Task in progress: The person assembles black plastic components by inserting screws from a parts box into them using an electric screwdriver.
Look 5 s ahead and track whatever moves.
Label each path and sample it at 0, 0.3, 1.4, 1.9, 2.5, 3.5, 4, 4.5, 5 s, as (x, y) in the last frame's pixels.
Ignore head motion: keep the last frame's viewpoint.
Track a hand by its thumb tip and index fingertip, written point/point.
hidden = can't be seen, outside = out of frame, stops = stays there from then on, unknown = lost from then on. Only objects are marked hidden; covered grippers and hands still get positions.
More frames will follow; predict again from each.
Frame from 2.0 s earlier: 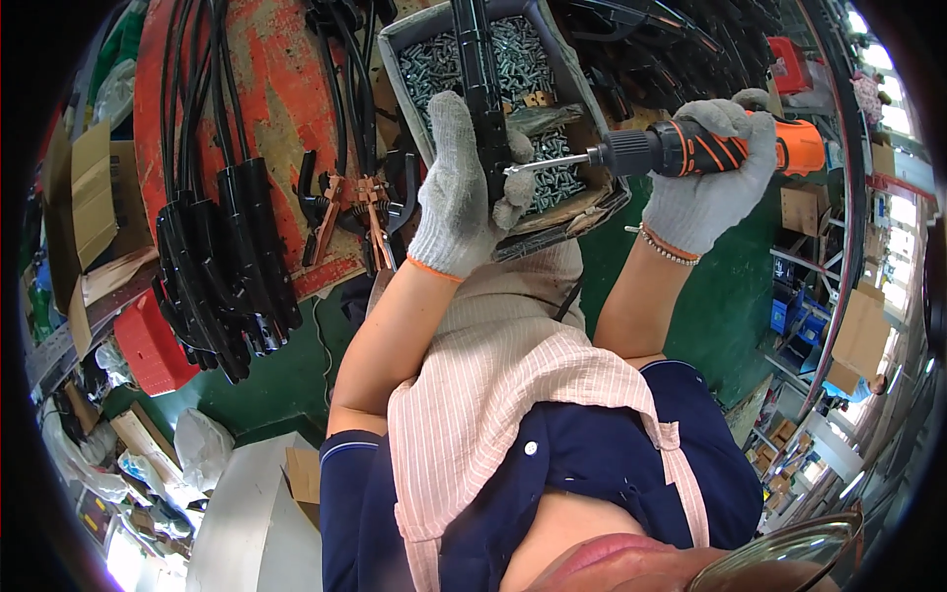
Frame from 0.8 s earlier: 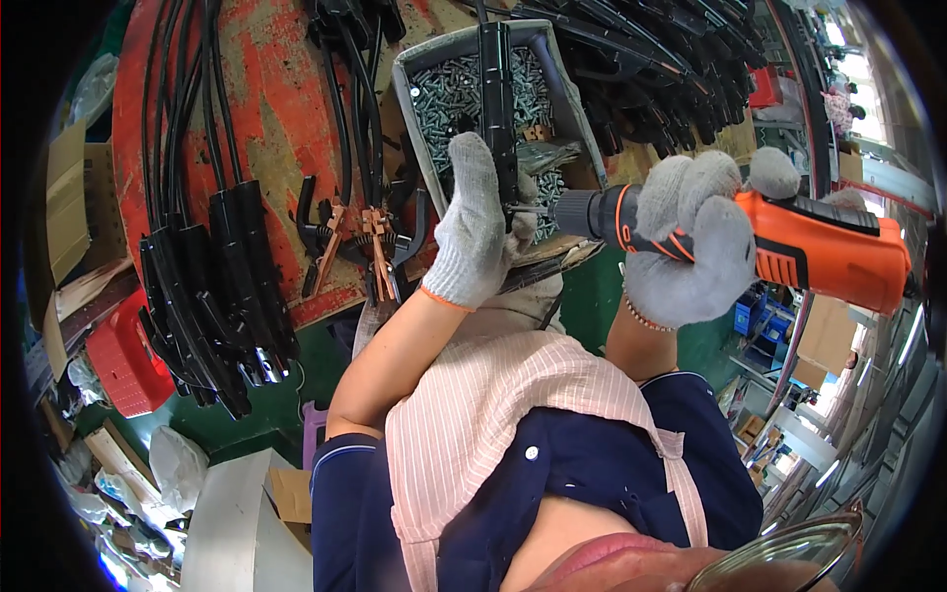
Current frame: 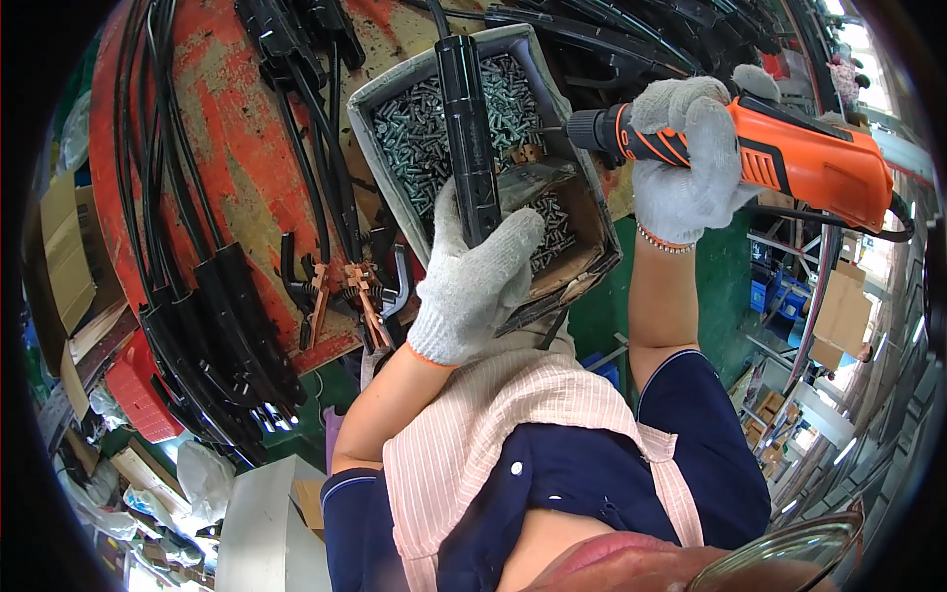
orange and black electric screwdriver: (740, 145) (728, 134) (744, 225) (748, 240) (763, 273) (776, 249) (755, 220) (815, 295) (532, 114)
black plastic clamp handle with cable: (472, 163) (475, 162) (471, 148) (469, 150) (476, 147) (482, 146) (485, 146) (361, 209) (194, 348)
left hand: (531, 221)/(485, 180) (534, 222)/(481, 179) (539, 214)/(507, 184) (537, 212)/(500, 184) (539, 214)/(493, 173) (543, 210)/(474, 167) (545, 207)/(479, 168) (450, 323)/(376, 234) (241, 409)/(186, 392)
right hand: (786, 182)/(743, 70) (767, 149)/(732, 63) (798, 219)/(827, 174) (807, 251)/(854, 199) (788, 270)/(871, 210) (775, 207)/(828, 112) (754, 199)/(801, 107) (861, 277)/(849, 300) (516, 114)/(547, 24)

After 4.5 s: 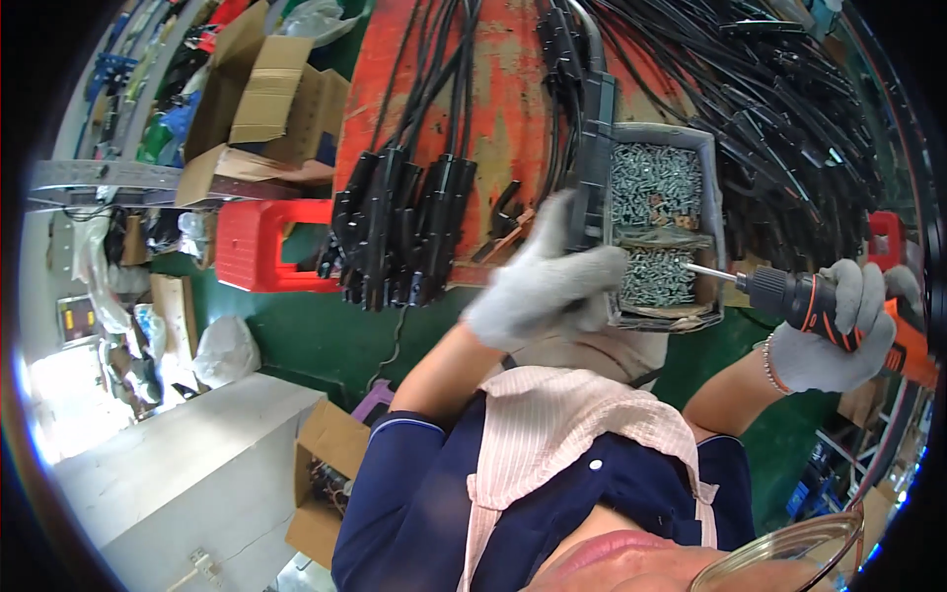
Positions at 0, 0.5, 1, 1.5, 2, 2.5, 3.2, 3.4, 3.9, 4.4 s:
orange and black electric screwdriver: (843, 311) (696, 191) (704, 193) (708, 175) (708, 175) (708, 175) (708, 175) (708, 175) (708, 175) (703, 184)
black plastic clamp handle with cable: (590, 178) (398, 192) (392, 209) stops
black plastic clamp handle with cable: (552, 234) (552, 234) (557, 224) (559, 210) (562, 178) (565, 135) (576, 173) (584, 168) (611, 167) (649, 197)
left hand: (615, 257)/(585, 203) (393, 258)/(365, 212) (578, 266)/(565, 238) (580, 246)/(574, 231) (582, 222)/(569, 189) (540, 184)/(525, 132) (553, 136)/(540, 92) (558, 132)/(552, 87) (595, 151)/(599, 113) (671, 253)/(652, 213)
right hand: (880, 309)/(870, 322) (687, 186)/(721, 137) (704, 186)/(728, 156) (630, 70)/(642, 43) (533, 32)/(539, 44) (556, 29)/(547, 42) (583, 56)/(576, 72) (595, 54)/(586, 64) (629, 33)/(621, 40) (697, 198)/(742, 166)

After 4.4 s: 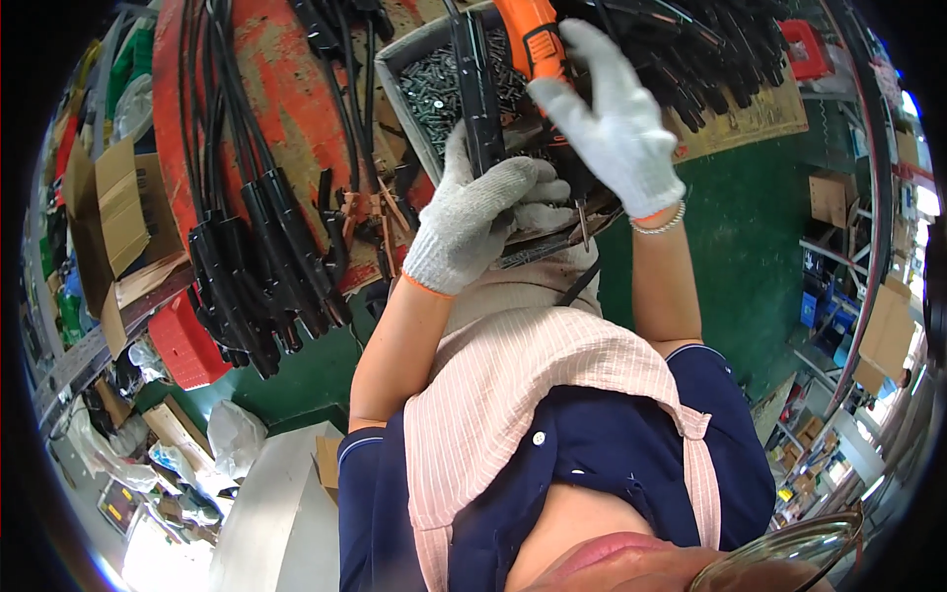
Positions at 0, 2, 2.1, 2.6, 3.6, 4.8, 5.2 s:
orange and black electric screwdriver: (542, 59) (791, 215) (789, 215) (746, 163) (737, 194) (745, 154) (743, 107)
black plastic clamp handle with cable: (478, 107) (496, 87) (492, 87) (494, 103) (496, 104) (502, 106) (492, 103)
left hand: (531, 163)/(497, 119) (531, 118)/(526, 133) (520, 114)/(526, 135) (440, 112)/(521, 126) (467, 106)/(540, 155) (457, 109)/(531, 149) (537, 149)/(518, 131)
right hand: (535, 81)/(581, 15) (813, 195)/(841, 163) (819, 201)/(844, 167) (804, 151)/(798, 132) (793, 192)/(817, 125) (739, 142)/(784, 35) (728, 78)/(764, 38)

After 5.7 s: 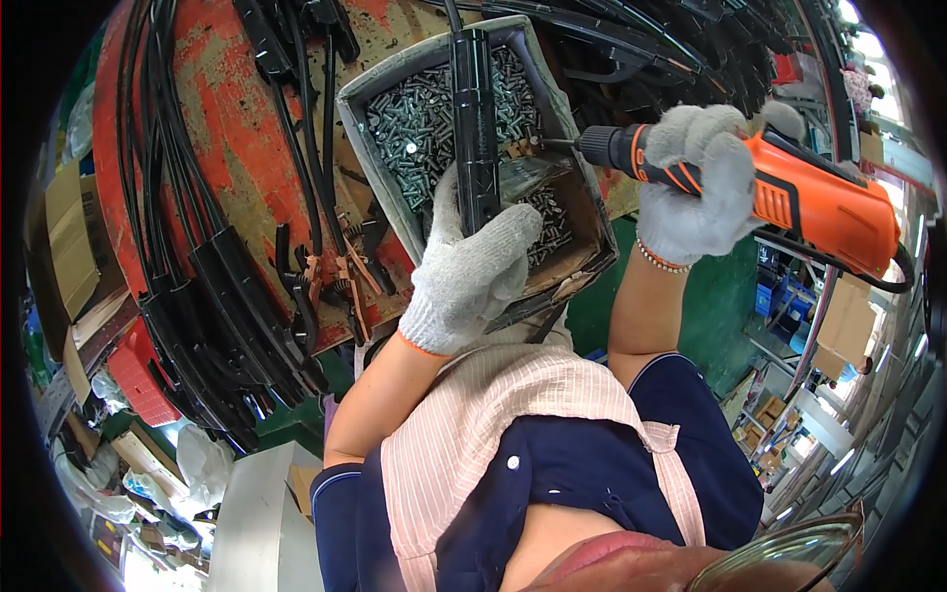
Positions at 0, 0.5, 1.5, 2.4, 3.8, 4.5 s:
orange and black electric screwdriver: (747, 181) (778, 193) (772, 236) (833, 206) (520, 53) (520, 53)
black plastic clamp handle with cable: (476, 145) (482, 132) (491, 130) (443, 135) (233, 301) (233, 301)
black plastic clamp handle with cable: (346, 274) (346, 274) (346, 274) (346, 274) (338, 134) (302, 125)
left hand: (531, 211)/(497, 175) (539, 211)/(497, 166) (542, 207)/(484, 160) (510, 263)/(447, 180) (312, 229)/(291, 233) (283, 251)/(246, 231)
right hand: (735, 149)/(779, 94) (842, 204)/(853, 164) (763, 210)/(825, 152) (896, 208)/(903, 159) (243, 64)/outside (231, 33)/(232, 61)

